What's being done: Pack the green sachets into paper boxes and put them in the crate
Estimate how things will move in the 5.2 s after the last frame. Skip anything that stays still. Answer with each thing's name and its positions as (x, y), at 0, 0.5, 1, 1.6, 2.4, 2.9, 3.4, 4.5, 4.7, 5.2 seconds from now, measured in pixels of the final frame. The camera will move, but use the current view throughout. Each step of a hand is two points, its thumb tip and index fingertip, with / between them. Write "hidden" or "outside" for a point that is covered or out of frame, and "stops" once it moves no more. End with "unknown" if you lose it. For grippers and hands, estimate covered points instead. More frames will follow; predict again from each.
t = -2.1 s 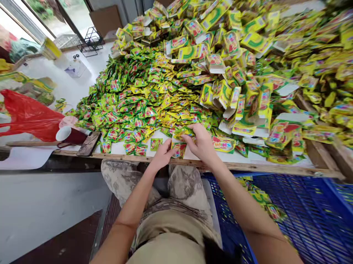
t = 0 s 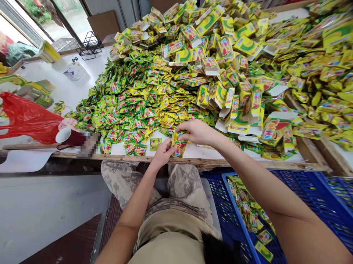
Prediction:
right hand: (179, 137)/(176, 134) (182, 140)/(180, 135) (179, 138)/(174, 135) (179, 139)/(176, 139) (180, 136)/(177, 136) (179, 134)/(178, 133) (180, 135)/(180, 135) (182, 137)/(180, 139) (182, 136)/(180, 140) (181, 142)/(179, 144)

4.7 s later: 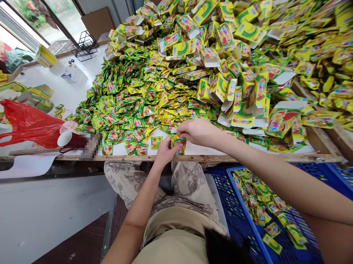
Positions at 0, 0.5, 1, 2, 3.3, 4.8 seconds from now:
right hand: (183, 133)/(181, 137) (183, 139)/(180, 141) (185, 138)/(179, 141) (180, 136)/(179, 137) (191, 126)/(187, 125) (182, 134)/(175, 135)

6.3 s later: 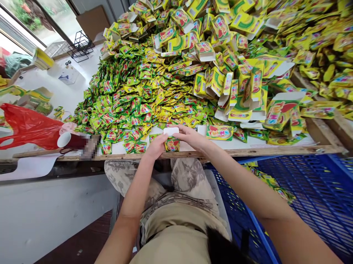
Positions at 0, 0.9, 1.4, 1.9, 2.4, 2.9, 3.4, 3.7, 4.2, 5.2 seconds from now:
small bunch of yellow sachets: hidden hidden hidden hidden hidden hidden hidden hidden (174, 132) (234, 135)
left hand: (169, 133)/(175, 130) (172, 134)/(171, 134) (173, 129)/(171, 132) (172, 129)/(171, 133) (171, 139)/(170, 136) (172, 141)/(172, 141) (171, 131)/(168, 126) (165, 128)/(166, 123) (171, 131)/(170, 128) (192, 135)/(188, 131)
right hand: (171, 135)/(168, 130) (173, 135)/(173, 134) (172, 135)/(174, 132) (172, 130)/(176, 132) (179, 139)/(175, 138) (177, 141)/(172, 139) (233, 140)/(229, 138) (195, 121)/(188, 117) (178, 129)/(180, 131) (228, 134)/(233, 132)

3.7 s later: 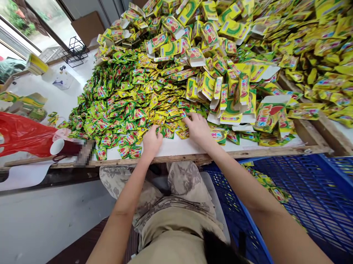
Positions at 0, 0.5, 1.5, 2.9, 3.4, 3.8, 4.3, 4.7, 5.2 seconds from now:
yellow-green paper box with watermelon print: (217, 135) (217, 135) (217, 135) (166, 140) (165, 137) (167, 145) (164, 140) stops
small bunch of yellow sachets: hidden (168, 137) (227, 139) (186, 142) (176, 143) (180, 133) (174, 139) (172, 141) (172, 143)
left hand: (160, 133)/(161, 127) (165, 136)/(165, 133) (186, 139)/(182, 135) (161, 147)/(155, 141) (167, 140)/(162, 134) (168, 145)/(166, 138) (171, 147)/(165, 137) (172, 145)/(165, 140) (172, 148)/(164, 146)
right hand: (189, 125)/(182, 121) (171, 135)/(174, 136) (221, 138)/(226, 136) (182, 143)/(182, 138) (175, 146)/(174, 142) (181, 136)/(182, 127) (174, 144)/(176, 136) (171, 142)/(175, 139) (179, 137)/(180, 140)

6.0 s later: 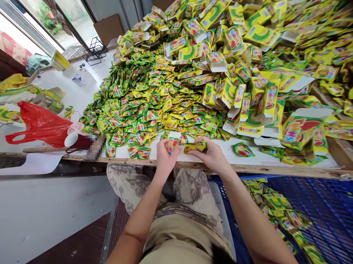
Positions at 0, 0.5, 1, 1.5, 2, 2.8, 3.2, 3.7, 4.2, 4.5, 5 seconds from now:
yellow-green paper box with watermelon print: (172, 144) (170, 143) (174, 146) (172, 146) (177, 150) stops
small bunch of yellow sachets: (195, 147) (196, 142) (190, 140) (178, 137) (177, 139) (177, 142) hidden hidden hidden hidden hidden
left hand: (181, 146)/(171, 141) (174, 150)/(164, 140) (178, 152)/(170, 141) (177, 149)/(168, 139) (181, 146)/(176, 143) (182, 150)/(179, 143) (182, 154)/(178, 147) (184, 157)/(179, 147) (183, 156)/(179, 145) (180, 146)/(180, 140) (176, 141)/(181, 139)
right hand: (188, 150)/(193, 146) (191, 141)/(197, 138) (187, 143)/(187, 138) (181, 137)/(176, 131) (182, 138)/(179, 140) (182, 138)/(178, 140) (181, 139)/(176, 142) (181, 142)/(177, 145) (179, 142)/(175, 144) (181, 142)/(176, 139) (177, 143)/(174, 138)

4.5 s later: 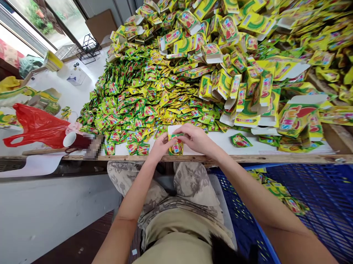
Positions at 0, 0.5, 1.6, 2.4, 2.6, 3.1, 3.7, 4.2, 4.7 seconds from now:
yellow-green paper box with watermelon print: (175, 144) (175, 145) (175, 145) (176, 147) (176, 146) (184, 139) hidden hidden hidden
yellow sachet: hidden hidden hidden hidden hidden hidden (201, 130) (197, 136) (177, 146)
left hand: (178, 141)/(178, 135) (174, 135)/(179, 133) (174, 133)/(172, 133) (174, 139)/(171, 137) (174, 138)/(171, 135) (184, 140)/(183, 138) (174, 139)/(175, 133) (181, 140)/(178, 143) (183, 143)/(176, 143)
right hand: (179, 136)/(174, 134) (175, 138)/(172, 133) (174, 134)/(176, 133) (177, 140)/(178, 138) (177, 140)/(178, 137) (190, 133)/(194, 132) (239, 134)/(239, 135) (199, 140)/(196, 137) (184, 143)/(187, 145)

